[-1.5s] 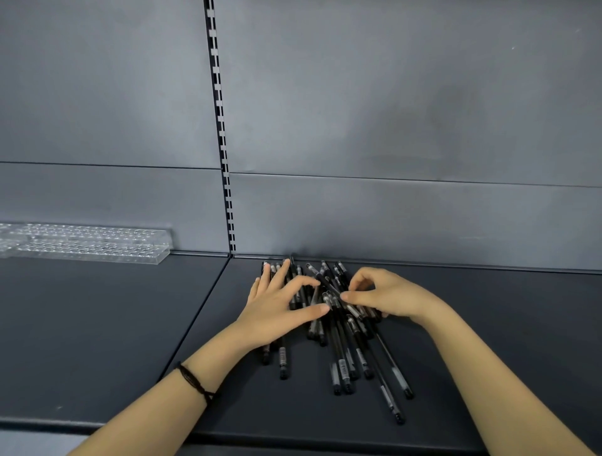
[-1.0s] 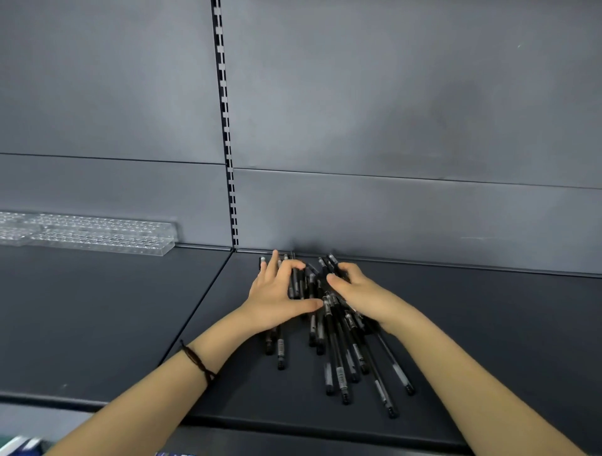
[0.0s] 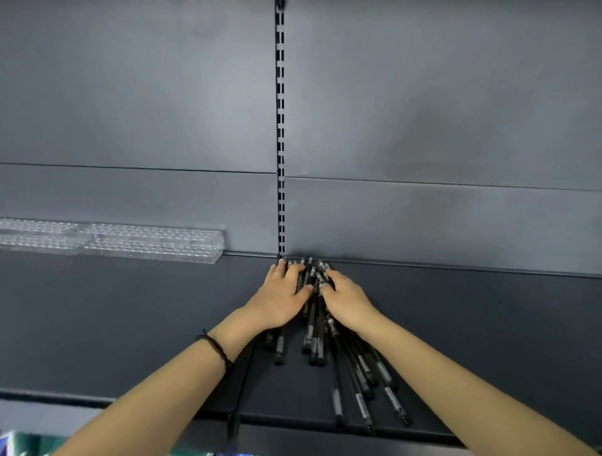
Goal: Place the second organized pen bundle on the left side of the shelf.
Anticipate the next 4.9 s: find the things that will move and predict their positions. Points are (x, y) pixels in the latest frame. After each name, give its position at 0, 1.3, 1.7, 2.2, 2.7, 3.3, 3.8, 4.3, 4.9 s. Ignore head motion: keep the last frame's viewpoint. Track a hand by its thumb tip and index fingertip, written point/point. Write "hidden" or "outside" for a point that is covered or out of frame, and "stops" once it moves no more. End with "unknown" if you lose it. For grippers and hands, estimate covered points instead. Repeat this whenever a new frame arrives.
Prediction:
pile of black gel pens: (320, 324) (262, 316) (258, 307) (257, 308) (250, 303) (248, 291) (253, 288) (248, 288) (232, 298)
left hand: (309, 284)/(301, 264) (265, 280)/(266, 260) (267, 282)/(262, 253) (256, 280)/(262, 265) (233, 358)/(261, 286) (236, 376)/(262, 291) (253, 306)/(258, 274) (236, 279)/(226, 258) (231, 292)/(239, 270)
right hand: (324, 280)/(326, 265) (263, 335)/(279, 272) (263, 286)/(280, 260) (262, 343)/(272, 264) (261, 326)/(269, 270) (256, 320)/(261, 276) (287, 277)/(297, 265) (267, 288)/(271, 270) (253, 290)/(255, 272)

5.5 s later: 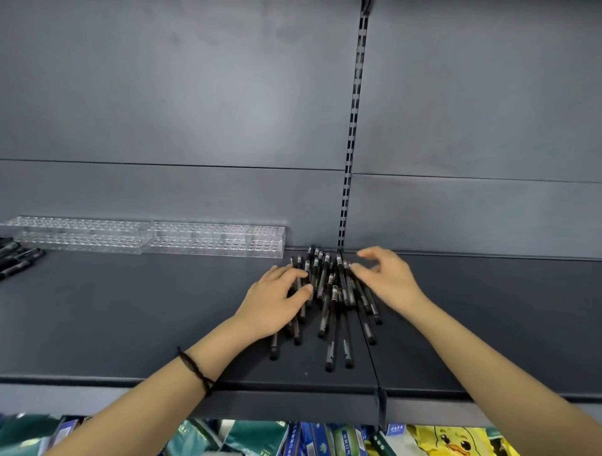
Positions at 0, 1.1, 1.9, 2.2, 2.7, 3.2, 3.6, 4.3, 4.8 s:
pile of black gel pens: (322, 299) (323, 286) stops
bundle of black gel pens: hidden (370, 273) (337, 266) (329, 267) (309, 257) (309, 258) (298, 250) (313, 254) (315, 253)
left hand: (309, 283)/(310, 272) (329, 249)/(335, 251) (335, 242)/(356, 258) (338, 247)/(353, 257) (316, 234)/(325, 238) (320, 237)/(325, 234) (309, 227)/(313, 229) (323, 236)/(333, 241) (325, 233)/(333, 233)
right hand: (350, 261)/(354, 253) (350, 259)/(360, 265) (343, 228)/(336, 235) (343, 232)/(344, 246) (339, 233)/(331, 249) (340, 244)/(348, 252) (338, 276)/(362, 281) (330, 249)/(326, 262) (322, 258)/(333, 276)

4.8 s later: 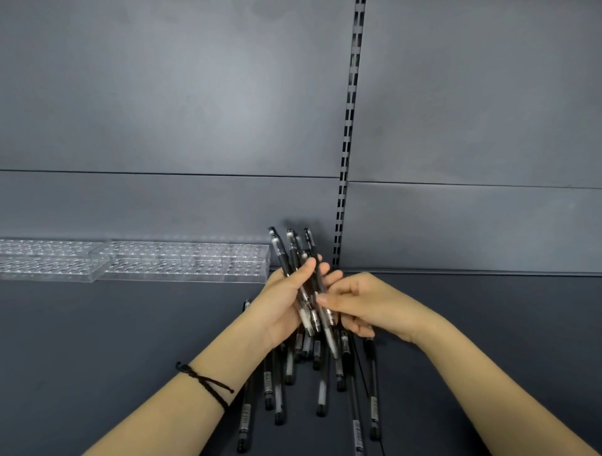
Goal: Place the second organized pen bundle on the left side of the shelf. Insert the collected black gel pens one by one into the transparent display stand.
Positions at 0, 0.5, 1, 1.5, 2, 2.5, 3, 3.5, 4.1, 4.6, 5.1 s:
bundle of black gel pens: (305, 287) (278, 291) (279, 289) (289, 295) (303, 291) (302, 292) (357, 287) (425, 266) (423, 283) (288, 258) (81, 267)
left hand: (318, 260)/(327, 259) (297, 253)/(294, 263) (298, 253)/(297, 262) (316, 262)/(313, 271) (319, 260)/(337, 263) (321, 268)/(323, 273) (393, 295)/(389, 287) (442, 295)/(442, 275) (458, 295)/(450, 283) (321, 255)/(326, 245) (107, 267)/(121, 258)
right hand: (314, 294)/(328, 317) (332, 339)/(383, 333) (326, 309)/(352, 303) (364, 315)/(383, 307) (320, 295)/(321, 303) (342, 258)/(330, 258) (370, 212)/(376, 197) (421, 197)/(402, 187) (410, 200)/(424, 226) (289, 184)/(283, 194) (99, 232)/(113, 219)

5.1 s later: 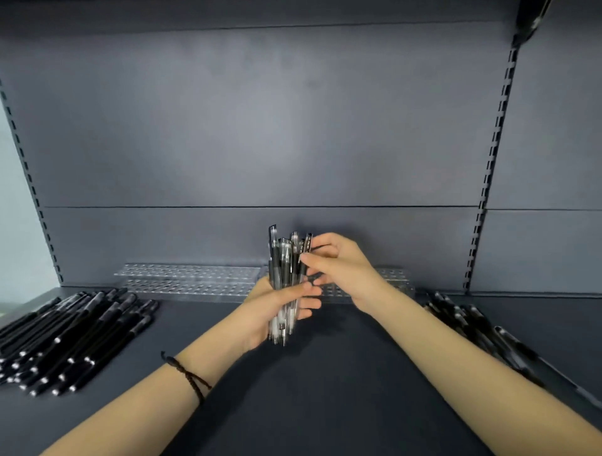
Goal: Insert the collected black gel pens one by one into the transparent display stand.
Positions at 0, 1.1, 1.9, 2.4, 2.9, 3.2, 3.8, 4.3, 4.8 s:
bundle of black gel pens: (286, 287) (220, 288) stops
black gel pen: hidden (269, 250) (262, 249) (257, 248) hidden hidden hidden hidden hidden
black gel pen: hidden hidden (247, 257) (276, 238) (261, 252) (263, 251) (257, 252) (257, 252) hidden
black gel pen: hidden hidden hidden hidden hidden hidden (261, 240) (269, 234) (257, 252)
left hand: (311, 287)/(315, 279) (246, 278)/(247, 273) (238, 270)/(250, 270) (241, 275)/(240, 279) (241, 274)/(241, 275) (242, 272)/(243, 273) (238, 267)/(247, 271) (239, 273)/(234, 279) (239, 266)/(249, 270)
right hand: (302, 257)/(304, 246) (275, 238)/(267, 219) (247, 227)/(251, 216) (285, 214)/(285, 204) (260, 230)/(256, 219) (267, 225)/(263, 215) (273, 209)/(274, 202) (280, 203)/(281, 198) (255, 220)/(260, 226)

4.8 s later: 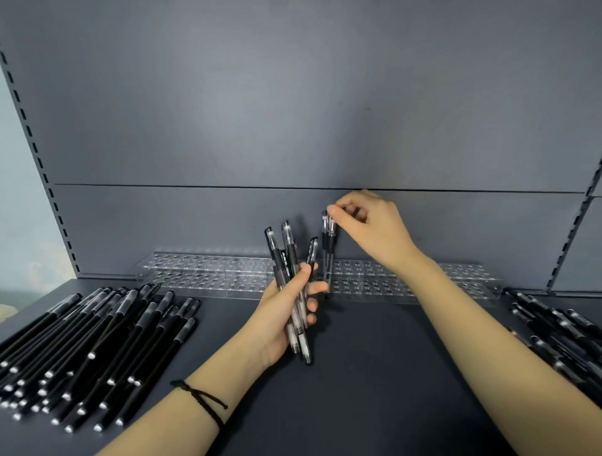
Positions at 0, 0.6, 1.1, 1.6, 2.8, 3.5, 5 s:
bundle of black gel pens: (293, 291) (296, 298) (298, 299) (294, 295) (294, 305) (295, 299) (305, 288)
black gel pen: hidden (355, 209) (345, 235) hidden hidden hidden hidden
black gel pen: hidden hidden hidden (315, 268) (352, 228) hidden hidden
black gel pen: hidden hidden hidden hidden hidden (313, 274) (330, 248)
left hand: (313, 264)/(321, 268) (317, 274)/(323, 271) (320, 279)/(314, 280) (318, 270)/(325, 267) (315, 278)/(307, 285) (318, 267)/(319, 267) (320, 269)/(333, 262)
right hand: (330, 207)/(332, 214) (371, 178)/(375, 174) (355, 211)/(354, 199) (319, 217)/(322, 225) (365, 192)/(370, 191) (322, 224)/(313, 221) (318, 219)/(322, 230)

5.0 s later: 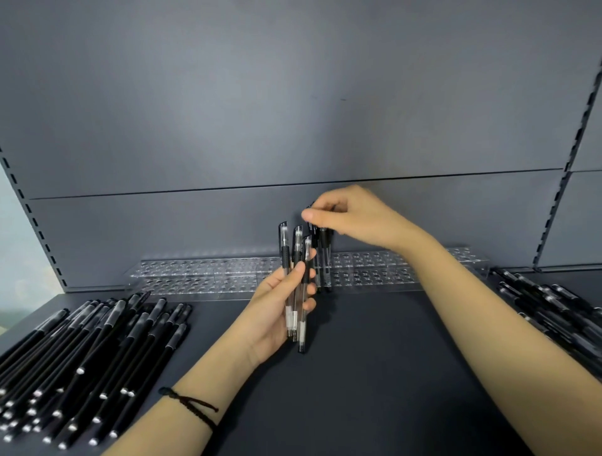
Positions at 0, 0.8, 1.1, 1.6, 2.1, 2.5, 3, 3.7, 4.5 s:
bundle of black gel pens: (295, 285) (298, 296) (298, 296) (302, 293) (307, 294) (305, 291) hidden hidden hidden
black gel pen: hidden (354, 208) (345, 213) (340, 230) (336, 239) hidden hidden hidden hidden
black gel pen: hidden hidden hidden hidden hidden hidden (317, 261) (353, 213) hidden
black gel pen: hidden hidden hidden hidden hidden hidden (301, 288) (298, 295) (313, 292)
left hand: (309, 264)/(321, 256) (308, 272)/(323, 277) (308, 273)/(323, 283) (311, 272)/(329, 278) (320, 282)/(332, 281) (317, 274)/(319, 275) (312, 270)/(318, 260) (309, 271)/(318, 265) (317, 273)/(324, 261)
right hand: (303, 215)/(308, 226) (354, 167)/(361, 165) (352, 178)/(359, 177) (340, 201)/(351, 203) (336, 212)/(338, 214) (323, 196)/(331, 211) (325, 212)/(316, 208) (360, 176)/(362, 169) (301, 232)/(313, 243)

